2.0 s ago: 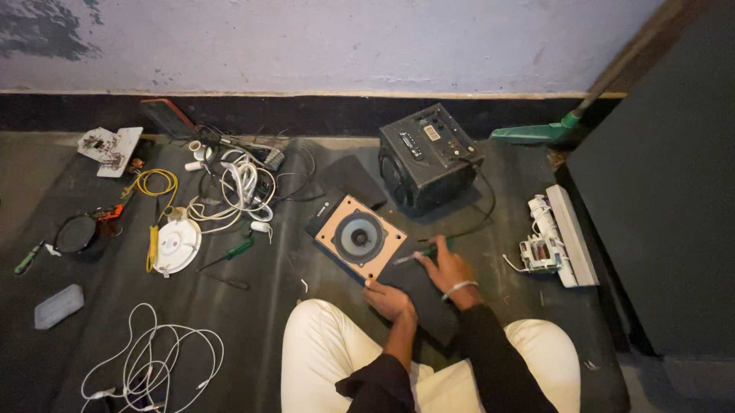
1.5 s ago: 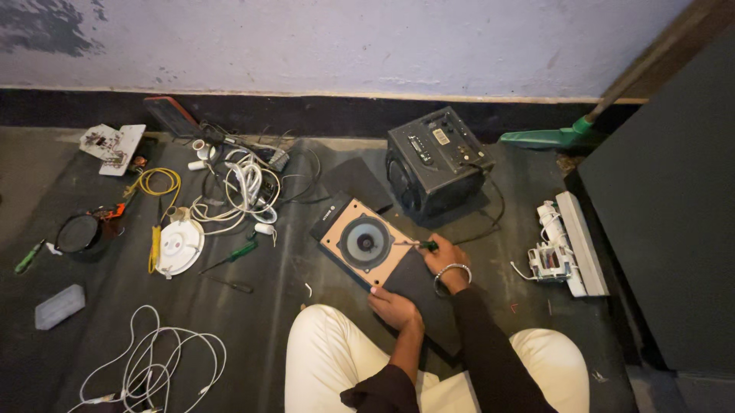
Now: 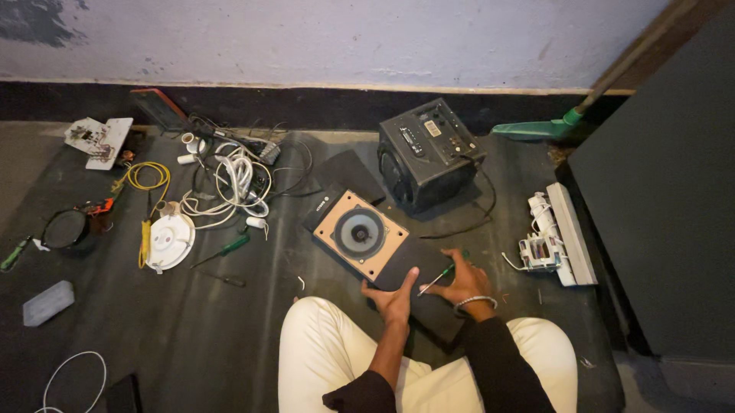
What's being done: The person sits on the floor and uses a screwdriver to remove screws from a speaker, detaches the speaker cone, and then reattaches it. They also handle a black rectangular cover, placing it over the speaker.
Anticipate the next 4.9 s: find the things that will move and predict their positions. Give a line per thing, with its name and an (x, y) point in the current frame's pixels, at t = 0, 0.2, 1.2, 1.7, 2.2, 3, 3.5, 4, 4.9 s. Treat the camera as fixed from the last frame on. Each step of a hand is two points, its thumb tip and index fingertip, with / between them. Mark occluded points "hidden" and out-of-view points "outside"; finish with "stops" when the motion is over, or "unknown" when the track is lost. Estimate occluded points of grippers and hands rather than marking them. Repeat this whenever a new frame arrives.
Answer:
black speaker cabinet with wooden front panel: (393, 258) (394, 259) (397, 263) (400, 261) (413, 259) stops
green-handled screwdriver: (440, 276) (440, 276) (450, 296) (444, 298) (475, 289) (465, 282) stops
left hand: (415, 271)/(367, 278) (414, 269)/(367, 274) (400, 256)/(347, 234) (370, 239)/(340, 215) (380, 253)/(347, 232) (383, 286)/(373, 273) (416, 318)/(422, 296) (406, 313)/(409, 300) (410, 306)/(413, 298)
right hand: (423, 292)/(446, 250) (421, 292)/(446, 251) (426, 328)/(445, 256) (432, 332)/(437, 262) (470, 323)/(467, 251) (453, 288)/(471, 250) (454, 287)/(471, 250) (453, 287)/(467, 272) (453, 285)/(472, 251)

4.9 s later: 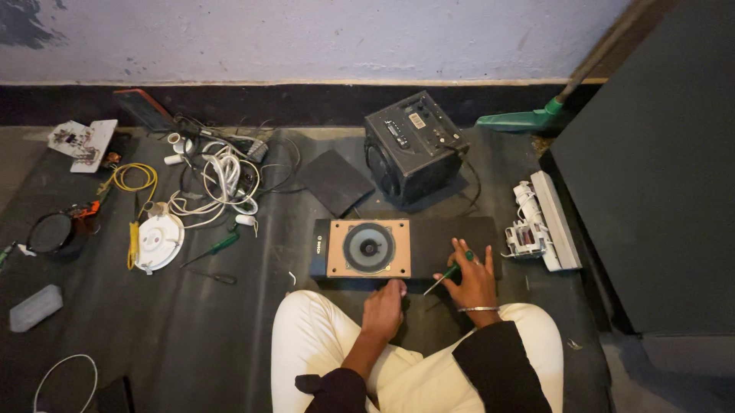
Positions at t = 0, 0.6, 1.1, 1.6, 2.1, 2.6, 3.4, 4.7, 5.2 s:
green-handled screwdriver: (449, 272) (447, 273) (445, 271) (440, 263) stops
left hand: (397, 299)/(399, 291) (370, 272)/(370, 261) (375, 237)/(376, 231) (380, 228)/(380, 223) stops
right hand: (438, 277)/(455, 242) (435, 277)/(455, 240) (431, 280)/(444, 249) (433, 264)/(443, 245) (430, 265)/(439, 247) stops

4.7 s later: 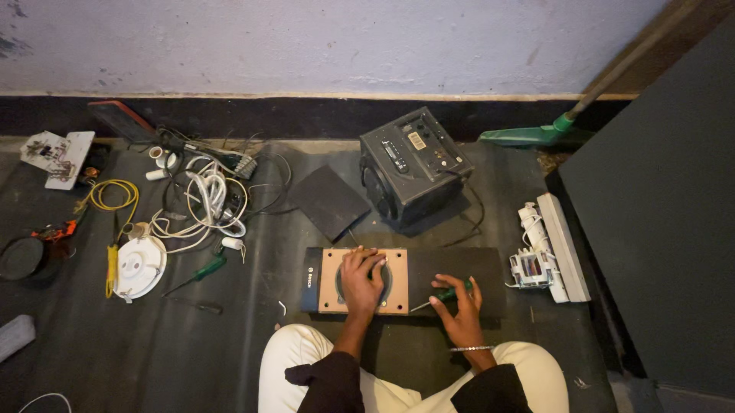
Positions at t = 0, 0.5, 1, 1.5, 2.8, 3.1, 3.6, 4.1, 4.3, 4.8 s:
green-handled screwdriver: (442, 296) (443, 296) (442, 296) (443, 295) (390, 259) (387, 257) (385, 251) stops
right hand: (431, 299)/(438, 278) (431, 299)/(438, 278) (431, 299)/(438, 277) (436, 294)/(462, 258) (392, 254)/(400, 224) (385, 256)/(389, 227) (390, 249)/(384, 233) (390, 250)/(380, 235) (392, 255)/(379, 238) (388, 251)/(375, 239)

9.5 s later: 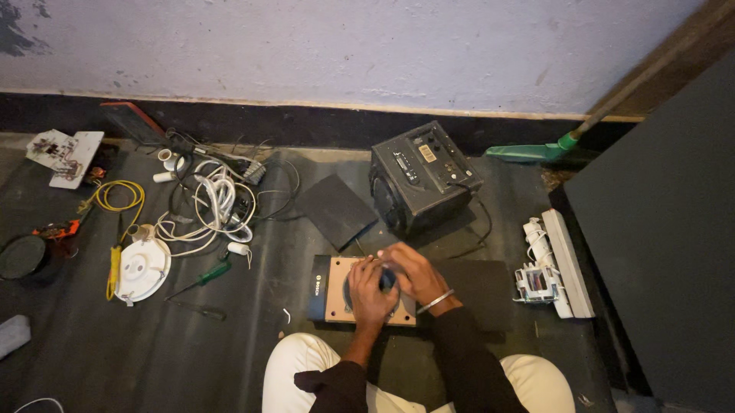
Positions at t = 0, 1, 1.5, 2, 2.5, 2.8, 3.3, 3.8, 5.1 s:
right hand: (397, 268)/(381, 252) (391, 264)/(384, 249) (394, 262)/(390, 248) (392, 266)/(394, 249) (398, 258)/(392, 249) (398, 254)/(397, 242) (393, 261)/(397, 251) (394, 265)/(390, 253) (398, 270)/(384, 250)

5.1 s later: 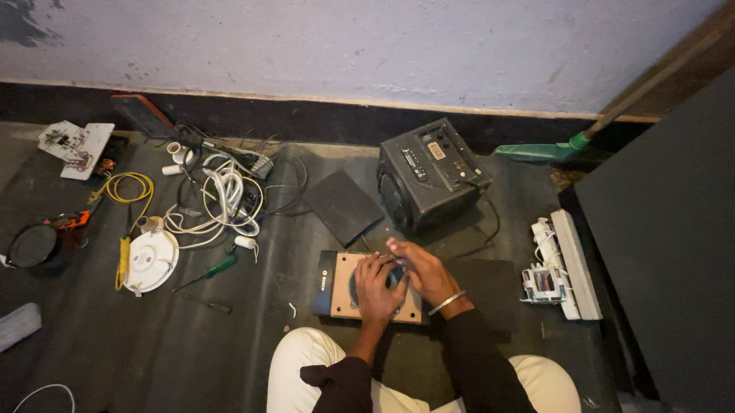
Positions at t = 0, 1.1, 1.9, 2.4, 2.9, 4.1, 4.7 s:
right hand: (406, 266)/(393, 246) (403, 268)/(392, 252) (396, 261)/(400, 242) (407, 265)/(400, 248) stops

